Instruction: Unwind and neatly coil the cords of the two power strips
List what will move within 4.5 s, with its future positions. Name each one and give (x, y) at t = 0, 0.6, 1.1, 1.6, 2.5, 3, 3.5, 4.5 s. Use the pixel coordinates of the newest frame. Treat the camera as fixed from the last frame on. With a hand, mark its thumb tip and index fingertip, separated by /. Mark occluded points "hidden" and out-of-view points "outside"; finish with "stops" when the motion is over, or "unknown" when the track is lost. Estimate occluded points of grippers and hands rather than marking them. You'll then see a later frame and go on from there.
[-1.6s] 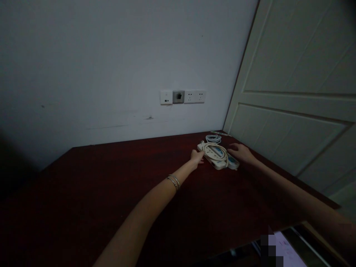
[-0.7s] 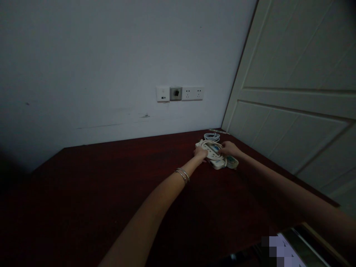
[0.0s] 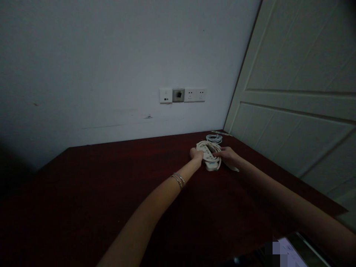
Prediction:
cream power strip with cord: (209, 156) (170, 152) (141, 164) stops
white power strip with blue sockets: (227, 159) (227, 159) (227, 159) (227, 159) (227, 159) (224, 159) (221, 158) (193, 165)
left hand: (202, 153)/(202, 150) (163, 150)/(165, 145) (135, 162)/(137, 157) (134, 165)/(136, 161) (115, 155)/(118, 154) stops
right hand: (213, 155)/(213, 153) (175, 152)/(176, 149) (147, 163)/(148, 161) (145, 164)/(147, 162) unknown

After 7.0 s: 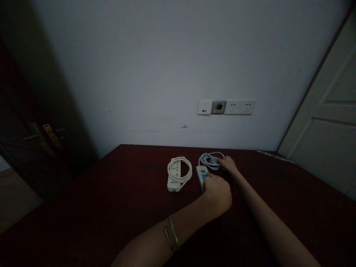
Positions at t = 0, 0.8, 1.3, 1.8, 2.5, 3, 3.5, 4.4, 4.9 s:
left hand: (227, 191)/(219, 179) (178, 161)/(179, 160) (175, 159)/(178, 154) (175, 157)/(176, 156) (174, 155)/(176, 155) (170, 159)/(174, 152) (178, 151)/(181, 154) (168, 171)/(175, 169) (156, 158)/(159, 159)
right hand: (217, 159)/(222, 161) (190, 165)/(188, 160) (186, 163)/(187, 161) (189, 161)/(189, 160) (198, 160)/(199, 160) (208, 140)/(209, 139) (238, 129)/(239, 127) unknown

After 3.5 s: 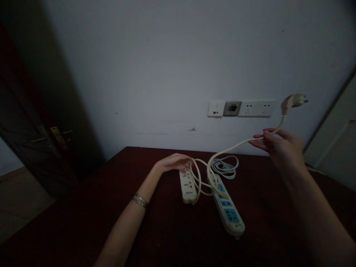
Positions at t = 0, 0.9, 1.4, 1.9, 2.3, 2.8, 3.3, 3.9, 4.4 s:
cream power strip with cord: (188, 184) (188, 184) (178, 184) (177, 184) (179, 185) (179, 187) (180, 183) (182, 188) (178, 191)
left hand: (188, 158)/(192, 161) (178, 181)/(186, 178) (164, 164)/(167, 165) (165, 168)/(166, 170) (175, 150)/(175, 153) (230, 163)/(237, 176) (243, 197)/(241, 209) (255, 219)/(252, 229) (222, 191)/(221, 199)

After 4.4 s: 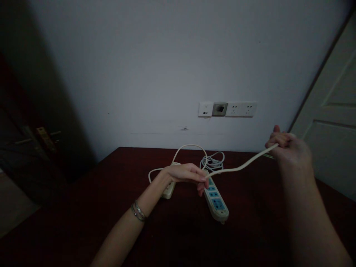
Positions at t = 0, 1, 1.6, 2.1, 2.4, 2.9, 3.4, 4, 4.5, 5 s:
left hand: (207, 181)/(207, 188) (209, 183)/(202, 186) (176, 142)/(179, 145) (157, 147)/(157, 154) (165, 136)/(162, 144) (180, 142)/(177, 148) (189, 149)/(191, 152) (184, 144)/(186, 144) (178, 142)/(182, 141) (183, 146)/(187, 145)

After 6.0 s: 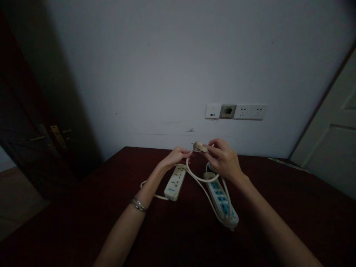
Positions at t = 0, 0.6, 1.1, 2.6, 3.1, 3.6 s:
cream power strip with cord: (176, 182) (176, 182) (175, 185) (174, 192) (176, 186) (177, 192)
left hand: (193, 153)/(193, 156) (222, 165)/(225, 169) (220, 177)/(224, 183) (216, 182)/(220, 189) (180, 144)/(182, 150) (189, 143)/(193, 151)
right hand: (206, 152)/(204, 147) (213, 128)/(219, 137) (219, 121)/(223, 123) unknown

